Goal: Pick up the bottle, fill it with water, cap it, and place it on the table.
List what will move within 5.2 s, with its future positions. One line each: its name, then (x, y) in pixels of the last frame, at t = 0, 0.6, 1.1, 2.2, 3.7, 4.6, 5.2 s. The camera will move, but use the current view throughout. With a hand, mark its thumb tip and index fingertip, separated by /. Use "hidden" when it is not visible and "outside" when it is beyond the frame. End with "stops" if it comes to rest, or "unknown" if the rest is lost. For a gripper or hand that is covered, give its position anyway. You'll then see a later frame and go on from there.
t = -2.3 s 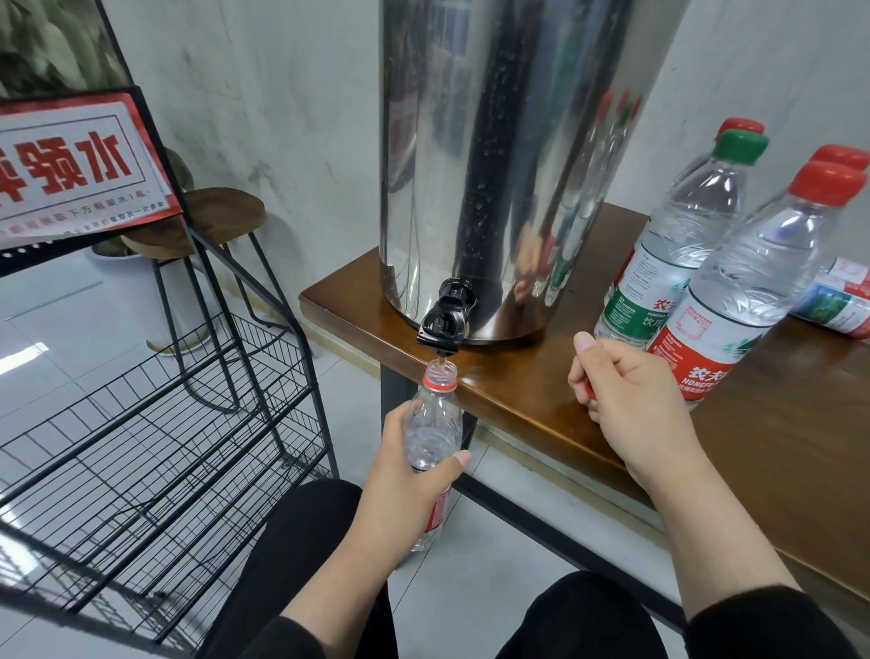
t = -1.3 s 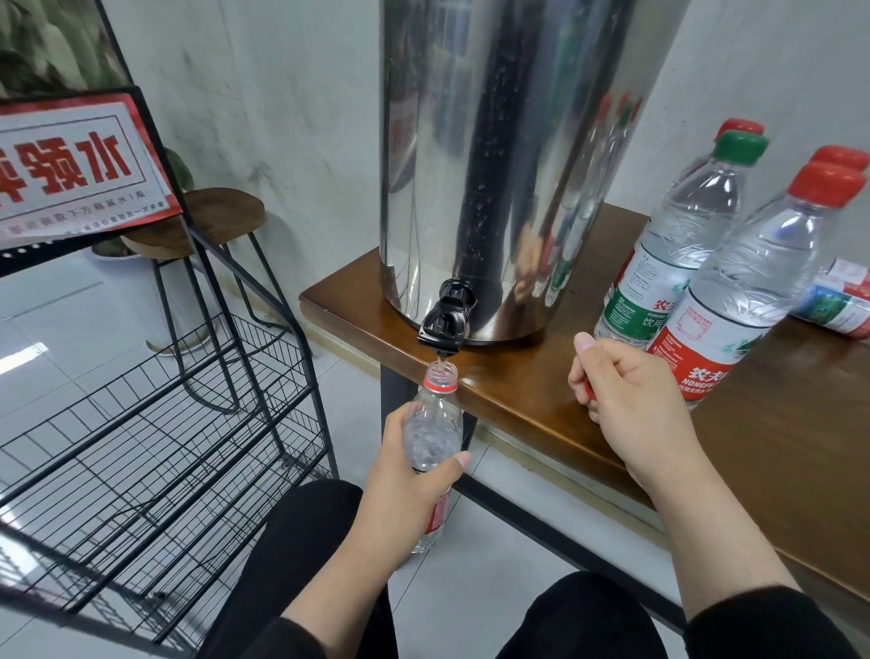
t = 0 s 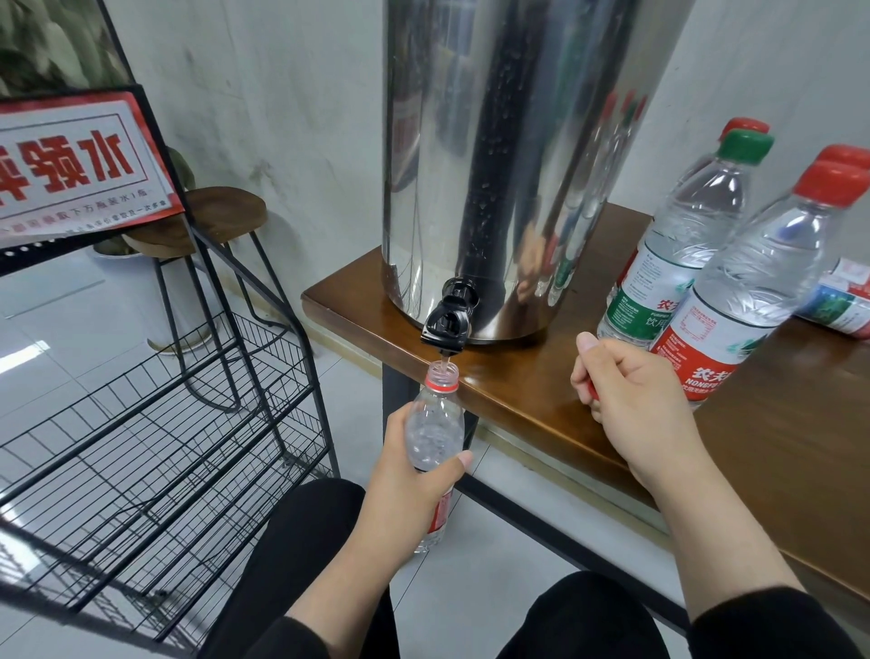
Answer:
black dispenser tap lever: (444, 327) (444, 327) (444, 327) (444, 327) (444, 327) (449, 329) (456, 276)
right hand: (587, 334)/(576, 388) (585, 335)/(575, 387) (585, 335)/(575, 387) (585, 337)/(576, 388) (576, 339)/(557, 376) (422, 352)/(407, 295) (439, 265)/(445, 292)

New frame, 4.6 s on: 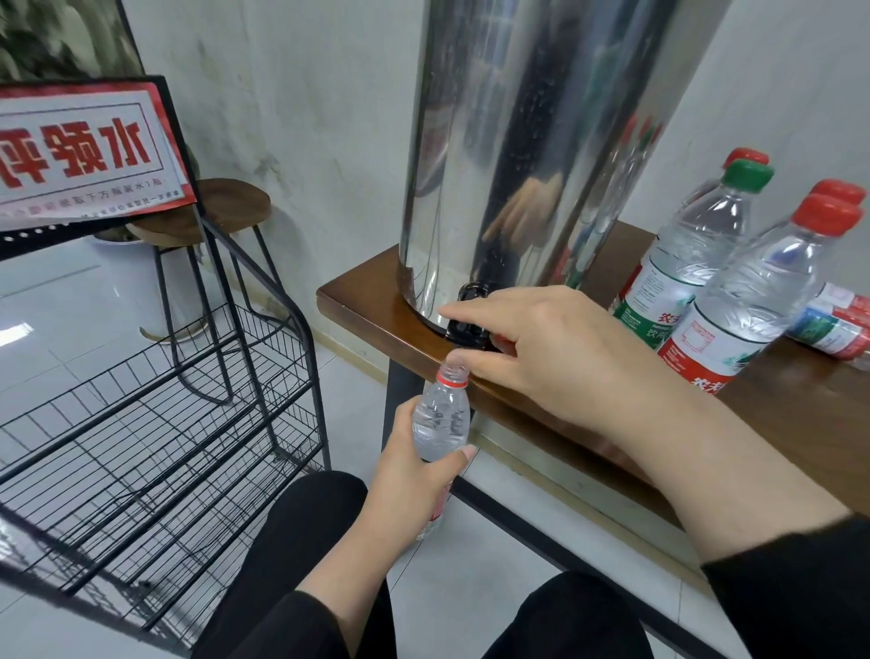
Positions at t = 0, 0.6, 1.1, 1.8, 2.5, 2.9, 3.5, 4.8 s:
clear water bottle with red and white label: (438, 448) (439, 448) (438, 446) (485, 491) (536, 505) (531, 505) (538, 499) (561, 554)
red bottle cap: hidden hidden hidden hidden (610, 415) (594, 409) (609, 415) (656, 422)
black dispenser tap lever: (466, 330) (478, 281) (487, 275) stops
left hand: (472, 447)/(441, 396) (473, 445)/(437, 395) (472, 443)/(436, 389) (522, 510)/(496, 434) (586, 524)/(558, 434) (577, 517)/(553, 427) (592, 524)/(561, 421) (607, 586)/(608, 473)
right hand: (445, 350)/(432, 296) (467, 270)/(468, 295) (574, 269)/(538, 290) (627, 296)/(612, 368) (563, 419)/(546, 393) (563, 409)/(535, 363) (581, 408)/(562, 380) (614, 401)/(549, 390)

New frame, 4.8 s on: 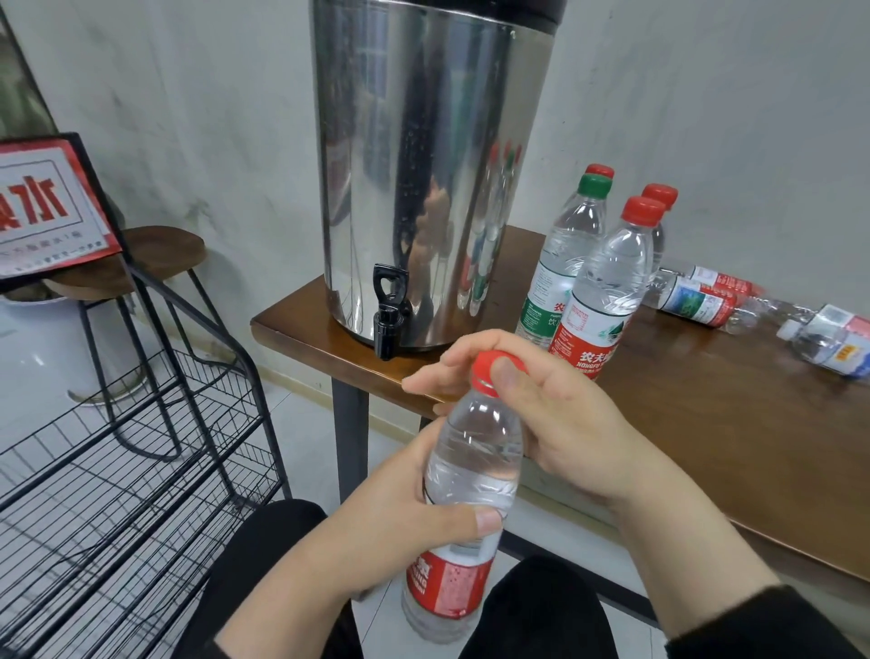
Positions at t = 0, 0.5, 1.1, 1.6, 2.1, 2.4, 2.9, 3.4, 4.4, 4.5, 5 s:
clear water bottle with red and white label: (466, 503) (451, 472) (462, 463) (655, 348) (713, 334) (678, 314) stops
red bottle cap: (498, 371) (491, 363) (486, 352) (725, 198) (786, 237) (735, 223) stops
clear water bottle with red label and landscape picture: hidden hidden hidden outside outside outside outside outside outside outside (693, 517)
red bottle cap: hidden hidden hidden outside outside outside outside outside outside outside (736, 364)
left hand: (503, 521)/(503, 433) (500, 482)/(474, 403) (518, 467)/(470, 385) (734, 350)/(672, 281) (626, 399)/(649, 357) (617, 410)/(640, 381) (707, 408)/(742, 410) outside/(867, 448) outside outside (678, 513)/(650, 414)
right hand: (480, 366)/(441, 369) (480, 349)/(446, 353) (493, 344)/(454, 343) (602, 453)/(648, 360) (665, 372)/(716, 331) (640, 350)/(681, 310) (810, 412)/(815, 392) outside outside outside (657, 370)/(690, 422)

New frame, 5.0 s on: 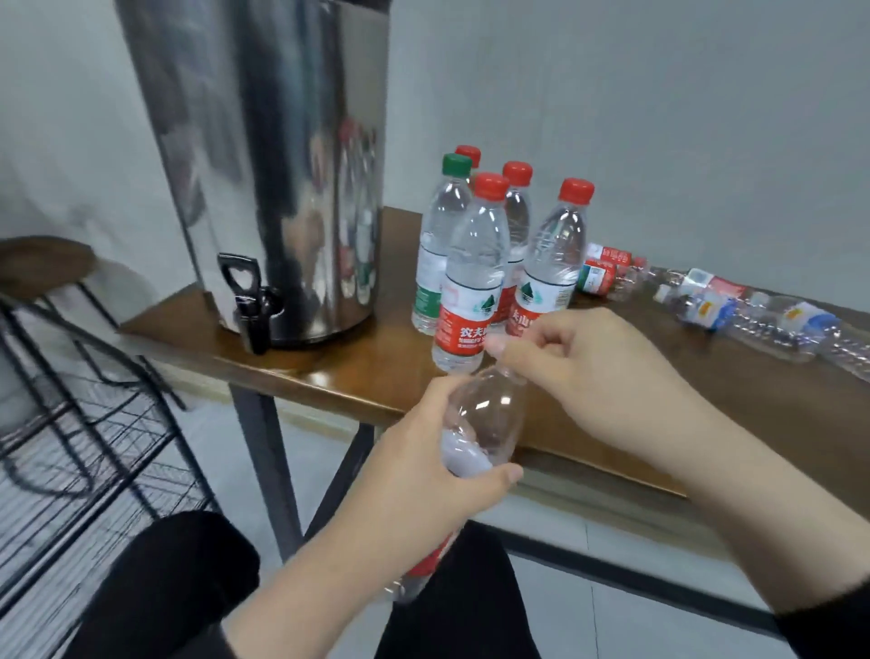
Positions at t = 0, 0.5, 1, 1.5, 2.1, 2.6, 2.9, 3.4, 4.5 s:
clear water bottle with red label and landscape picture: (462, 462) (160, 546) (168, 528) (195, 459) (210, 441) (220, 442) (235, 446) (245, 440) (246, 441)
red bottle cap: (559, 321) (249, 400) (233, 295) (251, 270) (312, 303) (353, 325) (378, 337) (378, 328) (377, 321)
black dispenser tap lever: (239, 274) (239, 274) (239, 274) (236, 271) (235, 309) (233, 325) stops
left hand: (523, 465)/(495, 376) (283, 515)/(276, 426) (267, 505)/(263, 435) (281, 438)/(244, 390) (292, 426)/(250, 376) (293, 436)/(254, 386) (299, 441)/(260, 393) stops
right hand: (489, 334)/(530, 380) (217, 378)/(273, 409) (257, 287)/(227, 306) (201, 287)/(238, 295) (232, 308)/(228, 304) (330, 319)/(327, 319) (352, 317)/(357, 357) (354, 321)/(370, 328) (363, 306)/(370, 335)

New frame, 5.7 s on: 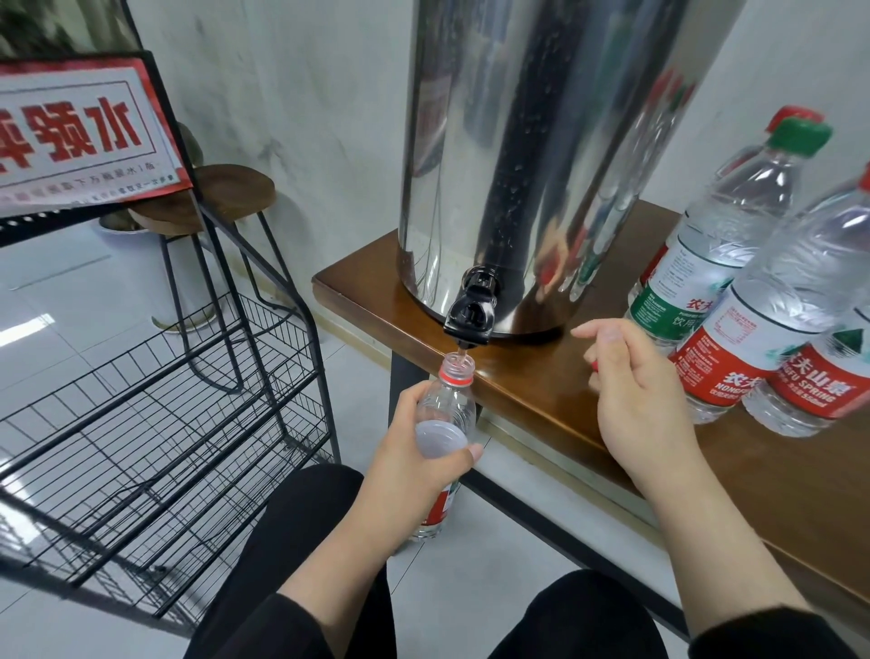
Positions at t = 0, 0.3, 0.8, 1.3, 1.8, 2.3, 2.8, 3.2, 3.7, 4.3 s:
red bottle cap: (597, 361) (594, 347) (587, 347) (580, 347) (580, 349) stops
right hand: (608, 327)/(573, 334) (570, 338)/(570, 353) (585, 332)/(566, 362) (568, 341)/(561, 347) (563, 343)/(561, 351) stops

